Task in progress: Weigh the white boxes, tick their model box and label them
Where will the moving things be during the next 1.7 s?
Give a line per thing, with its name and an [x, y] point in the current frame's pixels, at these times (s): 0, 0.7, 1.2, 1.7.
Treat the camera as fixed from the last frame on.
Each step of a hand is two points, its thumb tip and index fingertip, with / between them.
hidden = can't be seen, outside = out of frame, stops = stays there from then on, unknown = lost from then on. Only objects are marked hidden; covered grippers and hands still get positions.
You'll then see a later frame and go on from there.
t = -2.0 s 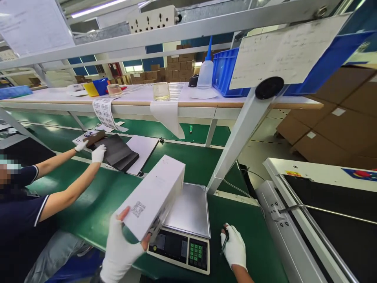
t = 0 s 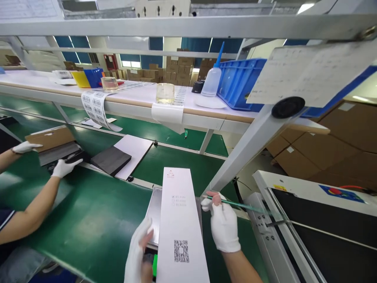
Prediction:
white product box with QR code: [180, 226] [180, 210] [179, 203] [178, 195]
thin green pen: [239, 205] [206, 164] [208, 163] [230, 177]
left hand: [154, 246]/[154, 222] [89, 225]/[91, 211] unknown
right hand: [210, 193]/[203, 193] [186, 164]/[186, 172] [188, 163]/[187, 172] [202, 157]/[198, 159]

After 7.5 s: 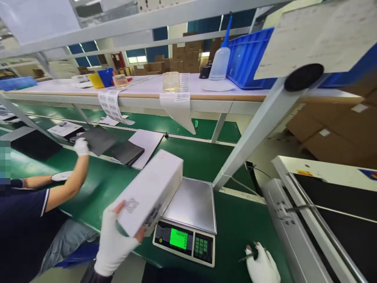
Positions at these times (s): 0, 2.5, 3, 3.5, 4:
white product box with QR code: [150, 194] hidden hidden [189, 178] [189, 178]
thin green pen: [247, 256] [214, 146] [215, 146] [243, 147] [214, 126]
right hand: [249, 245]/[250, 241] [194, 147]/[195, 156] [196, 148]/[197, 156] [213, 138]/[212, 146] [205, 98]/[204, 94]

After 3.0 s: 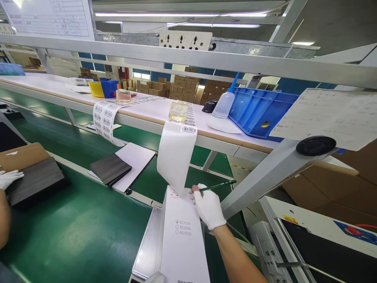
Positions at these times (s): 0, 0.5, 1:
thin green pen: [214, 186] [248, 198] [223, 173]
right hand: [193, 184]/[193, 194] [216, 180]/[211, 186] [216, 140]/[214, 135]

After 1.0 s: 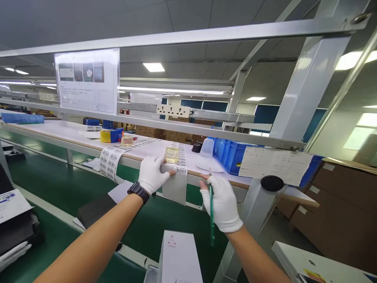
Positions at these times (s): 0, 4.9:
left hand: [175, 169]/[165, 163] outside

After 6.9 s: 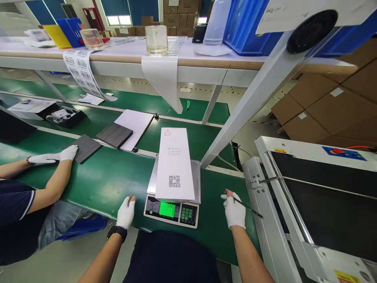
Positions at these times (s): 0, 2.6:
thin green pen: [245, 206] [230, 126]
left hand: [134, 195]/[135, 195] [162, 166]/[162, 150]
right hand: [227, 189]/[224, 191] [200, 114]/[197, 124]

